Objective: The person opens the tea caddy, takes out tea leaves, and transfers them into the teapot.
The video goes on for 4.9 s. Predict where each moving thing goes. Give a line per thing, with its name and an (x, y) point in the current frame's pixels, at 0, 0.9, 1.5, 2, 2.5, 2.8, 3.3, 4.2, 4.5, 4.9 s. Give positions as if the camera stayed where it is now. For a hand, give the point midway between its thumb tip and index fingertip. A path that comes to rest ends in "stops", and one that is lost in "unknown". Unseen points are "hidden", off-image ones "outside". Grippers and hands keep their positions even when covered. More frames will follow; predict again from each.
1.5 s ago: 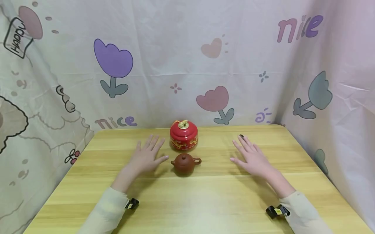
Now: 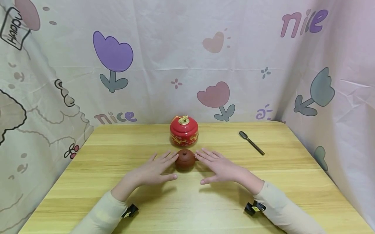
brown clay teapot: (185, 161) (196, 164) (198, 165) (198, 165) (199, 165) (199, 165) (198, 165) hidden hidden hidden
brown clay teapot lid: (185, 155) (196, 158) (197, 158) (197, 158) (197, 158) (198, 158) (198, 158) (210, 146) (218, 146) (223, 150)
right hand: (194, 170) (205, 173) (209, 172) (206, 152) (194, 156) (194, 161) (195, 159) (209, 147) (217, 146) (221, 149)

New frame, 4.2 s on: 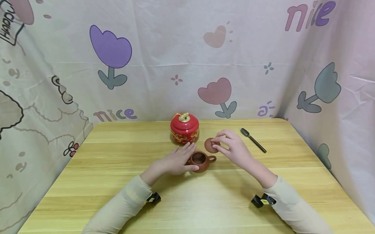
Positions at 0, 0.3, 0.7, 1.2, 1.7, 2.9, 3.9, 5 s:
brown clay teapot lid: (212, 145) (220, 144) (224, 148) (223, 154) (224, 157) stops
right hand: (210, 146) (218, 144) (223, 148) (221, 154) (221, 157) (225, 155) (219, 132) (198, 121)

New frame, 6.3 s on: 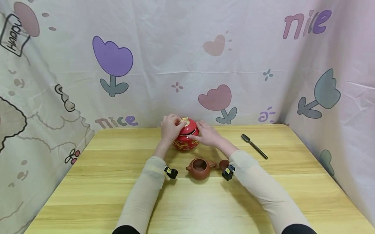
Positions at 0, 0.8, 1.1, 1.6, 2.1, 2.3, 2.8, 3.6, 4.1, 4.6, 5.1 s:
red tea caddy lid with gold tassel: (186, 125) (179, 121) (174, 120) (169, 121) (162, 126) (160, 128) (158, 133) (159, 139) (159, 141) (158, 143) (156, 143)
left hand: (180, 122) (171, 116) (166, 115) (161, 117) (154, 121) (152, 123) (150, 128) (150, 134) (151, 136) (151, 137) (149, 133)

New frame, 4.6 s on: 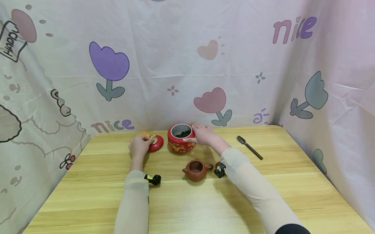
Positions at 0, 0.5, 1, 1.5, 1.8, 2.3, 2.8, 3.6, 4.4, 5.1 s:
red tea caddy lid with gold tassel: (154, 142) (150, 142) (139, 144) stops
dark long-handled tea scoop: (250, 148) (250, 148) (250, 148) (250, 148) (250, 148) (250, 148) (250, 148) (246, 148) (246, 147) (241, 143)
left hand: (147, 140) (146, 136) (148, 132) (161, 131) (168, 132) (172, 131) (172, 131) unknown
right hand: (185, 133) (185, 132) (192, 133) (210, 135) (221, 135) (239, 137) (253, 144) (258, 158) (260, 154) (258, 147)

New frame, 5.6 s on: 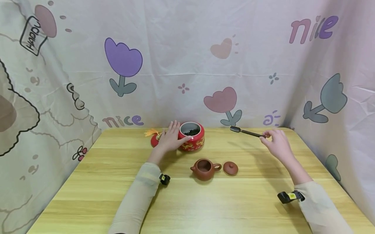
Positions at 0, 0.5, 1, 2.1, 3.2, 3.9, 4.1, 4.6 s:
dark long-handled tea scoop: (248, 133) (238, 122) (222, 120) (200, 125) (199, 129) (203, 128) (205, 127) (208, 124)
right hand: (261, 138) (251, 126) (234, 121) (205, 120) (200, 126) (208, 125) (211, 124) (216, 120)

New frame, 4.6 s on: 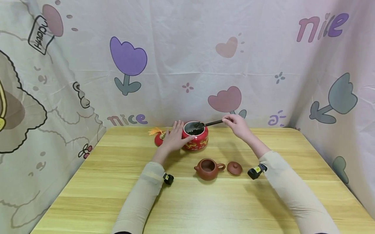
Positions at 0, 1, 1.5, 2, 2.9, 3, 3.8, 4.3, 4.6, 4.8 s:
dark long-handled tea scoop: (213, 124) (224, 128) (225, 144) (226, 154) (224, 155) (224, 155) (221, 158) (223, 147) (223, 139) (224, 134)
scoopful of dark tea leaves: (199, 125) (209, 130) (210, 147) (210, 158) (208, 163) (208, 163) (208, 167) stops
right hand: (220, 120) (237, 126) (237, 141) (236, 150) (232, 153) (231, 153) (227, 158) (232, 144) (234, 135) (236, 131)

